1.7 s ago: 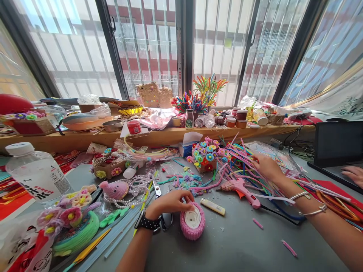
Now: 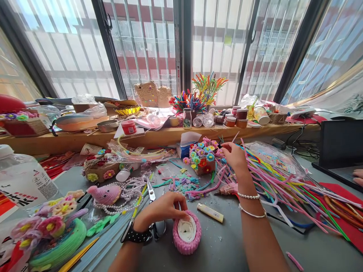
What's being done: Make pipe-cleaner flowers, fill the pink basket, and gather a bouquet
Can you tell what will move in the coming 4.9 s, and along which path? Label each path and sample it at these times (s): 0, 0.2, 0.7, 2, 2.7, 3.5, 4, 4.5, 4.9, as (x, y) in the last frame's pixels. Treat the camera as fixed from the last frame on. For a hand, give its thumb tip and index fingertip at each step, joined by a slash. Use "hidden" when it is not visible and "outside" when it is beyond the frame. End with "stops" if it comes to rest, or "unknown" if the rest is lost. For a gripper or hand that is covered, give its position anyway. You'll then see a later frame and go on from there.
blue pipe-cleaner flower: (210, 156) (210, 156) (210, 156) (210, 156) (210, 158) (217, 149) (219, 145) (176, 169) (173, 172)
left hand: (190, 218)/(185, 215) (191, 213)/(186, 215) (192, 215)/(187, 215) (193, 214)/(190, 213) (193, 214)/(190, 213) (193, 214)/(190, 213) (188, 188)/(187, 184) (177, 178)/(178, 181) (176, 178)/(178, 180)
right hand: (223, 148)/(220, 147) (227, 152)/(223, 150) (218, 156)/(218, 150) (216, 155)/(215, 147) (206, 158)/(205, 148) (216, 150)/(215, 147) (213, 149)/(211, 145) (188, 158)/(189, 156) (199, 156)/(198, 152)

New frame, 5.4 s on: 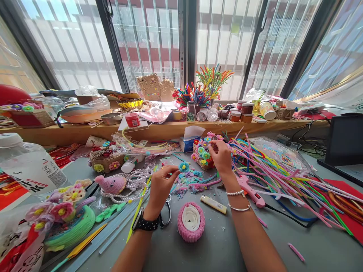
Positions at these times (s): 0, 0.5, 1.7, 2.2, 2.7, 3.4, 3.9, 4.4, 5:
blue pipe-cleaner flower: (184, 167) (175, 160) (175, 166) (173, 164) (177, 169) (181, 161) (176, 158) (176, 156) (179, 159)
lilac pipe-cleaner flower: (212, 144) (214, 133) (180, 158) (183, 161) (175, 159) (176, 171) (173, 167) (172, 166) (175, 169)
green pipe-cleaner flower: hidden hidden hidden hidden hidden (213, 146) (222, 138) (229, 135) (187, 156)
right hand: (211, 145)/(208, 143) (214, 137)/(213, 131) (181, 170)/(179, 155) (177, 168)/(174, 168) (204, 154)/(205, 146) (211, 147)/(211, 144) (221, 140)/(223, 136) (228, 137)/(228, 136) (189, 156)/(186, 153)

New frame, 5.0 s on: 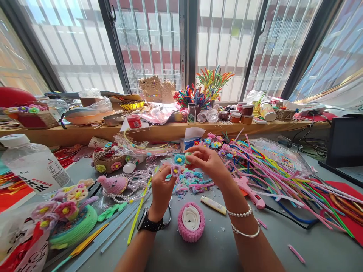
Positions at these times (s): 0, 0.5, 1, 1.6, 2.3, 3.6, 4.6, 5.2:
blue pipe-cleaner flower: (179, 159) (176, 155) (171, 159) (177, 160) (175, 168) (186, 164) stops
lilac pipe-cleaner flower: (176, 169) (174, 164) (172, 168) (174, 168) (185, 165) (186, 155) stops
green pipe-cleaner flower: (188, 157) (185, 159) (180, 161) (185, 163) (178, 159) stops
right hand: (189, 157)/(187, 154) (183, 168)/(184, 159) (179, 168)/(179, 160) (180, 169)/(178, 172) (211, 148)/(211, 145) (225, 144)/(221, 144) (222, 142)/(217, 140) (218, 143)/(214, 141)

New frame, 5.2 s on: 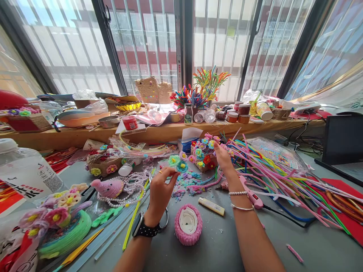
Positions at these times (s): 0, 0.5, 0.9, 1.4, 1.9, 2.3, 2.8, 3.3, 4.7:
blue pipe-cleaner flower: (181, 166) (180, 175) (156, 158) (162, 153) (167, 155) (169, 163) (179, 167) (171, 173) (179, 167)
lilac pipe-cleaner flower: (183, 156) (183, 162) (164, 149) (170, 147) (171, 149) (166, 154) (168, 162) (168, 162) (182, 157)
green pipe-cleaner flower: (174, 160) (172, 166) (155, 152) (162, 150) (163, 156) (159, 165) (168, 172) (161, 170) (171, 160)
yellow pipe-cleaner flower: (212, 144) (230, 127) (210, 137) (182, 150) (179, 153) (177, 156) (171, 157) (175, 158) (189, 162)
left hand: (178, 173)/(177, 175) (172, 173)/(176, 172) (175, 170)/(175, 171) (179, 172)/(181, 170) (185, 176)/(188, 174) (176, 172)/(178, 170) (172, 172)/(174, 179) (172, 174)/(174, 178) (185, 177)/(184, 175)
right hand: (215, 143)/(211, 141) (225, 139)/(234, 127) (210, 143)/(212, 136) (185, 156)/(184, 150) (182, 158)/(182, 151) (176, 164)/(176, 168) (175, 170)/(172, 173) (173, 170)/(170, 171) (182, 170)/(184, 169)

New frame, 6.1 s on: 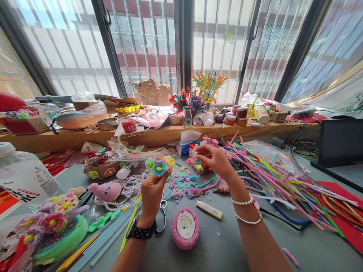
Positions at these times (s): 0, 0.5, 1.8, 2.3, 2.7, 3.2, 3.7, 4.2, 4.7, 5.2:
blue pipe-cleaner flower: (159, 169) (154, 168) (158, 167) (159, 169) (166, 174) (167, 173) (164, 167) (166, 170) (177, 188) (177, 187)
lilac pipe-cleaner flower: (159, 158) (157, 157) (162, 156) (162, 157) (169, 162) (171, 161) (168, 156) (168, 158) (182, 174) (184, 174)
green pipe-cleaner flower: (150, 164) (149, 160) (152, 161) (153, 161) (159, 164) (161, 163) (158, 159) (157, 163) (170, 177) (171, 175)
yellow pipe-cleaner flower: (169, 161) (166, 162) (170, 162) (172, 163) (177, 169) (179, 167) (175, 162) (177, 159) (191, 178) (192, 180)
pale pink pipe-cleaner flower: hidden hidden (225, 150) (226, 149) (226, 148) (233, 145) (245, 142) (240, 136) (176, 164) (178, 162)
left hand: (171, 173)/(170, 171) (170, 173)/(170, 169) (173, 173)/(172, 172) (172, 174)/(172, 172) (169, 175)/(171, 176) (170, 175)/(173, 177) (171, 173)/(173, 170) (173, 175)/(172, 172) (174, 177)/(177, 181) (175, 180)/(174, 191)
right hand: (197, 157)/(196, 154) (238, 156)/(234, 148) (222, 151)/(225, 146) (222, 150)/(223, 150) (222, 149)/(223, 149) (228, 147)/(228, 145) (240, 142)/(240, 143) (228, 142)/(231, 141) (181, 167)/(178, 166) (180, 169)/(178, 168)

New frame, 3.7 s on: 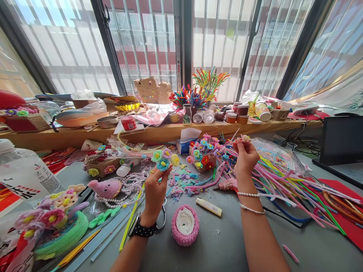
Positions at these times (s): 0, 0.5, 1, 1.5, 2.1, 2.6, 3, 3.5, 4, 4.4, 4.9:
blue pipe-cleaner flower: (163, 164) (165, 167) (176, 185) (176, 184) (183, 184) (186, 189) (188, 185) (149, 159) (163, 152) (164, 151) (166, 157)
lilac pipe-cleaner flower: (167, 153) (167, 155) (181, 171) (183, 171) (187, 170) (187, 174) (191, 170) (156, 151) (169, 148) (170, 148) (168, 151)
green pipe-cleaner flower: (157, 156) (156, 160) (169, 174) (170, 172) (174, 174) (175, 181) (178, 175) (147, 156) (161, 152) (162, 152) (160, 156)
yellow pipe-cleaner flower: (175, 159) (176, 157) (190, 175) (191, 177) (194, 176) (196, 180) (198, 177) (164, 149) (176, 149) stops
pale pink pipe-cleaner flower: (245, 139) (240, 132) (175, 161) (177, 159) (185, 157) (181, 163) (178, 161) (192, 144) (179, 151) (179, 150) (177, 155)
left hand: (170, 170)/(173, 167) (172, 172)/(171, 169) (173, 174)/(176, 178) (174, 177)/(173, 188) (172, 178)/(178, 179) (177, 180)/(184, 178) (178, 179)/(180, 184) (174, 170)/(171, 173) (177, 173)/(177, 173) (175, 173)/(177, 173) (178, 175)/(179, 176)
right hand: (240, 139)/(240, 140) (228, 138)/(230, 137) (180, 164)/(177, 163) (179, 166)/(177, 164) (185, 165)/(183, 163) (184, 168)/(184, 167) (183, 167)/(182, 163) (187, 153)/(188, 152) (177, 161)/(177, 160) (177, 160)/(178, 159) (174, 163)/(175, 162)

